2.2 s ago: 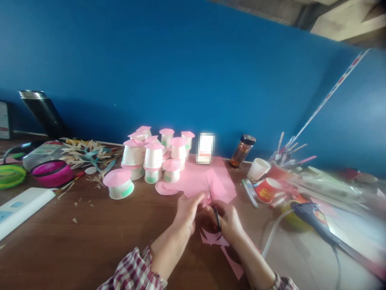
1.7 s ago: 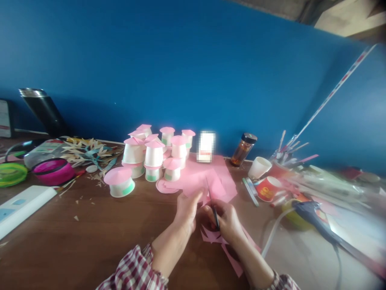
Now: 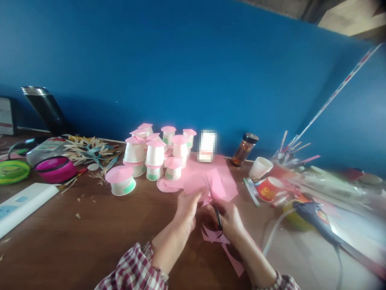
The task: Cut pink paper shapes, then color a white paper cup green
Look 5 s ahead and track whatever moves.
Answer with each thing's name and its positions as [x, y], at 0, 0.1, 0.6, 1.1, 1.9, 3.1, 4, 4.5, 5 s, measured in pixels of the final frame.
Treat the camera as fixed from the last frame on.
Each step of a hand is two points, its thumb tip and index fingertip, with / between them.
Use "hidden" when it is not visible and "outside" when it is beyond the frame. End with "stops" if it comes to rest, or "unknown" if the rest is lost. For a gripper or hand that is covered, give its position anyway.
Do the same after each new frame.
left hand: [207, 187]/[204, 189] [208, 187]/[205, 189] [208, 187]/[203, 187] [201, 182]/[198, 183] [198, 180]/[195, 180] [209, 189]/[206, 188] [210, 190]/[207, 193] [210, 190]/[206, 193] [209, 190]/[205, 195]
right hand: [205, 208]/[210, 213] [205, 208]/[210, 214] [206, 208]/[210, 212] [206, 210]/[208, 214] [215, 211]/[219, 221] [212, 206]/[213, 214] stops

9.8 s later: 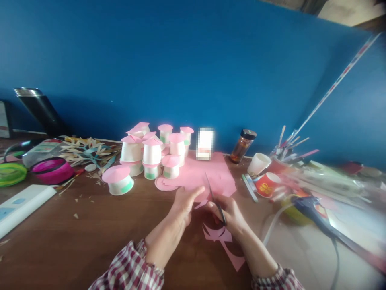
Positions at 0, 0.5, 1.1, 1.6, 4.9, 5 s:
black-handled scissors: [213, 200] [214, 200] [214, 200] [215, 200] [219, 193] [219, 194]
right hand: [207, 205]/[212, 210] [207, 205]/[212, 211] [207, 205]/[212, 210] [208, 204]/[212, 211] [211, 194]/[211, 194] [210, 195]/[211, 196]

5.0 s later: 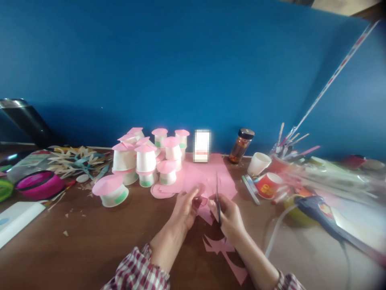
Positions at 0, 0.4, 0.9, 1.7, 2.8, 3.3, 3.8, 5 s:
left hand: [200, 184]/[196, 187] [202, 186]/[195, 188] [205, 188]/[200, 190] [208, 189]/[204, 191] stops
right hand: [208, 202]/[209, 202] [207, 205]/[206, 204] [206, 206]/[206, 203] [209, 204]/[207, 205] [206, 206]/[208, 208] [206, 205]/[209, 210] [207, 204]/[209, 211] [207, 206]/[211, 212]

